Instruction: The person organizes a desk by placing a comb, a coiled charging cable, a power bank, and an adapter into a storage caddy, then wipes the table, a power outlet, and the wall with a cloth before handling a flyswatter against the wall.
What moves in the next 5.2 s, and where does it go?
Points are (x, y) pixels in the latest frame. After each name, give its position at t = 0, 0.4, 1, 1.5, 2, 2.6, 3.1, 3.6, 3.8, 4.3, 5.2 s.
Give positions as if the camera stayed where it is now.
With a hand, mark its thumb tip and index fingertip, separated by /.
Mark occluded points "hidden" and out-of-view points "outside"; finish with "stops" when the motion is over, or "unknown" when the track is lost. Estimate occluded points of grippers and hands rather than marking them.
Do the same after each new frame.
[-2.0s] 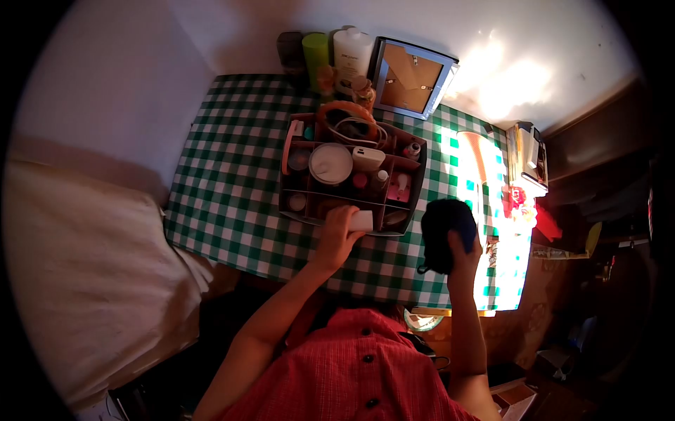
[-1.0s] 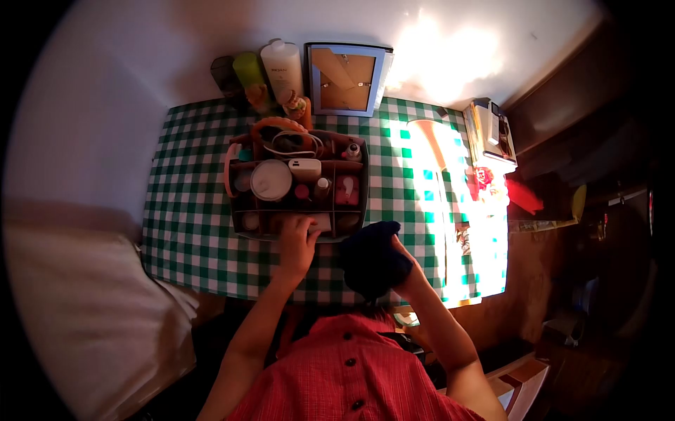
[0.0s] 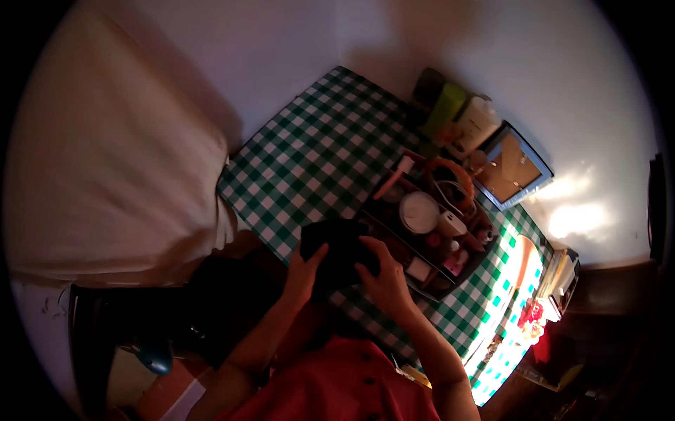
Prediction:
dark blue cloth: (335, 250) (262, 179) (308, 107) (315, 105) (337, 77) (347, 92) (333, 46) (332, 74) (335, 75) (341, 75) (327, 30)
left hand: (326, 243)/(317, 233) (274, 191)/(247, 177) (318, 124)/(311, 99) (339, 119)/(325, 99) (356, 84)/(342, 71) (311, 101)/(312, 91) (312, 104)/(312, 93) (312, 104)/(313, 94) (313, 105)/(312, 94) (313, 106)/(313, 95) (311, 139)/(311, 113)
right hand: (358, 265)/(365, 237) (294, 221)/(295, 202) (311, 182)/(309, 175) (326, 156)/(324, 148) (330, 160)/(329, 149) (331, 92)/(340, 80) (333, 46)/(339, 36) (326, 69)/(340, 64) (327, 71)/(337, 69) (331, 73)/(339, 69) (336, 13)/(341, 15)

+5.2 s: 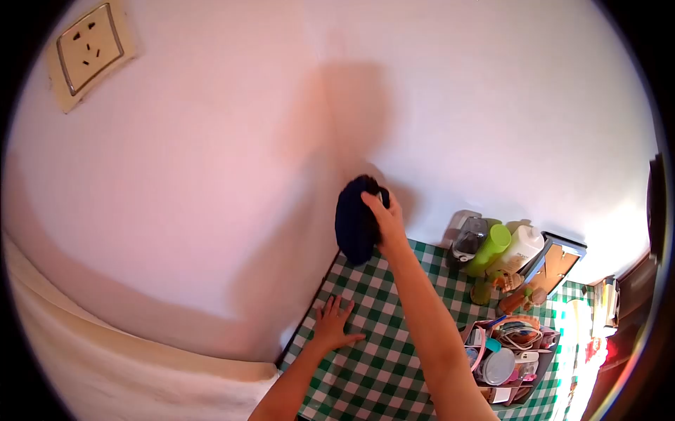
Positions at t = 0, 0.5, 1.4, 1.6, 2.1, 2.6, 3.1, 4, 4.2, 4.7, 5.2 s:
dark blue cloth: (358, 219) (328, 70) (350, 200) (351, 205) (315, 256) (235, 221) (97, 38) (71, 95) (116, 55) (138, 37) (132, 19)
left hand: (361, 330)/(349, 299) (347, 345)/(354, 301) (345, 336)/(352, 303) (336, 287)/(336, 269) (288, 245)/(274, 216) (190, 185)/(147, 131) unknown
right hand: (365, 194)/(365, 188) (311, 54)/(314, 43) (348, 178)/(352, 167) (358, 174)/(354, 165) (381, 212)/(370, 206) (225, 183)/(240, 115) (96, 37)/(98, 9) (75, 99)/(58, 81) (109, 28)/(111, 10) (127, 4)/outside outside/(90, 2)

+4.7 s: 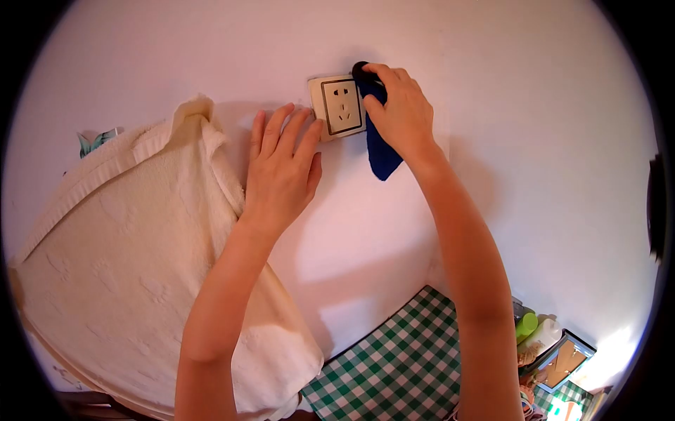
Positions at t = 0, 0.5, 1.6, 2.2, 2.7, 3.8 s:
dark blue cloth: (378, 124) (378, 112) (379, 113) (388, 110) (383, 110) (349, 113)
left hand: (309, 154)/(320, 123) (308, 158)/(317, 118) (311, 162)/(321, 119) (311, 165)/(319, 118) (314, 166)/(319, 119) (281, 166)/(297, 141)
right hand: (373, 94)/(368, 74) (356, 73)/(341, 66) (364, 72)/(349, 68) (375, 70)/(359, 65) (371, 69)/(359, 62) (341, 76)/(321, 71)

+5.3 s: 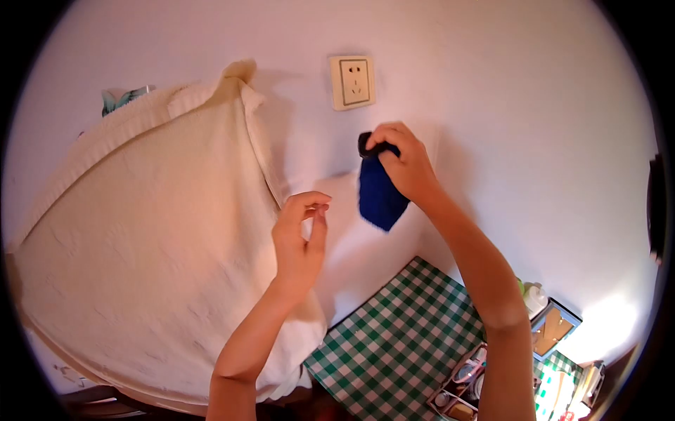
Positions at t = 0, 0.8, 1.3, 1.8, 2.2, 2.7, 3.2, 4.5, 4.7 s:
dark blue cloth: (380, 184) (398, 283) (388, 280) (395, 145) (366, 129) (367, 111) (368, 113) (361, 144) (359, 144)
left hand: (320, 210)/(325, 200) (367, 272)/(373, 265) (386, 255)/(388, 240) (332, 127)/(343, 102) (328, 125)/(340, 95) (326, 128)/(342, 96) (327, 131)/(340, 97) (316, 137)/(333, 109) (319, 136)/(337, 104)
right hand: (381, 156)/(371, 150) (411, 266)/(417, 254) (406, 250)/(399, 235) (395, 104)/(397, 95) (362, 98)/(358, 86) (363, 74)/(362, 62) (357, 69)/(358, 61) (357, 108)/(356, 96) (359, 117)/(354, 99)

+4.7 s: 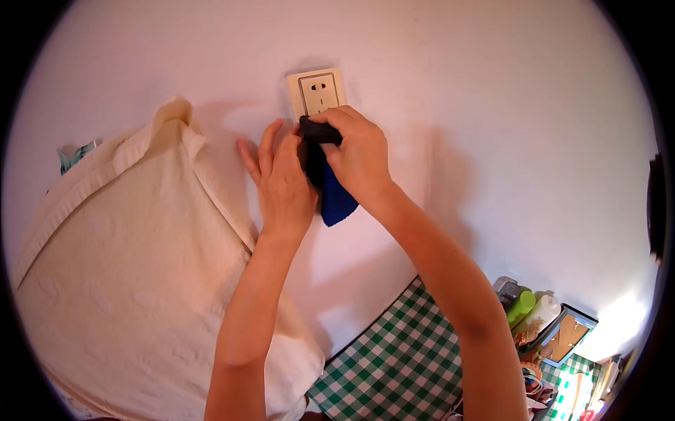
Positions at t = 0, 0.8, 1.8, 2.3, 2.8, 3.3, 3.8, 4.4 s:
dark blue cloth: (330, 174) (343, 123) (365, 123) (391, 186) (417, 241) (455, 97) (422, 38) (438, 184)
right hand: (327, 142)/(317, 123) (320, 77)/(303, 63) (350, 81)/(349, 72) (367, 152)/(362, 144) (430, 199)/(425, 192) (457, 76)/(468, 58) (420, 23)/(417, 5) (432, 175)/(436, 153)

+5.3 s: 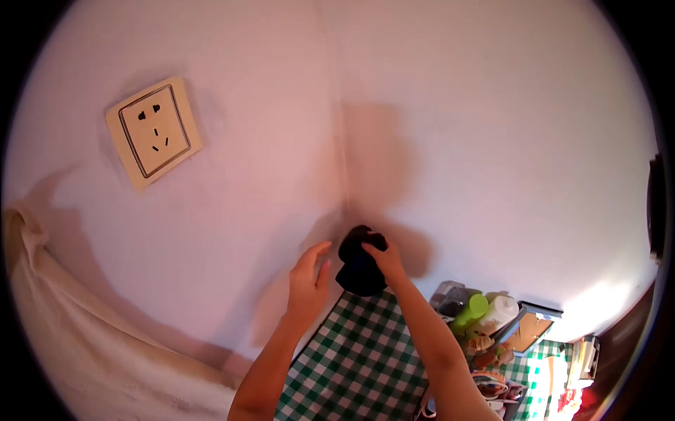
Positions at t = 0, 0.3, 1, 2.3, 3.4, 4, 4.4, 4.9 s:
dark blue cloth: (361, 263) (371, 306) (397, 413) outside (359, 419) outside outside (384, 353)
orange plastic flyswatter: (552, 400) (552, 400) (552, 400) (546, 412) outside outside outside (417, 420)
left hand: (327, 262)/(329, 245) (351, 299)/(348, 286) (375, 407)/(378, 391) outside/(436, 415) (338, 399)/(347, 380) outside/(385, 405) outside/(377, 405) (309, 411)/(310, 394)
right hand: (364, 244)/(366, 236) (391, 275)/(381, 272) (419, 391)/(410, 387) (551, 405)/(547, 401) outside outside outside outside/(393, 415)

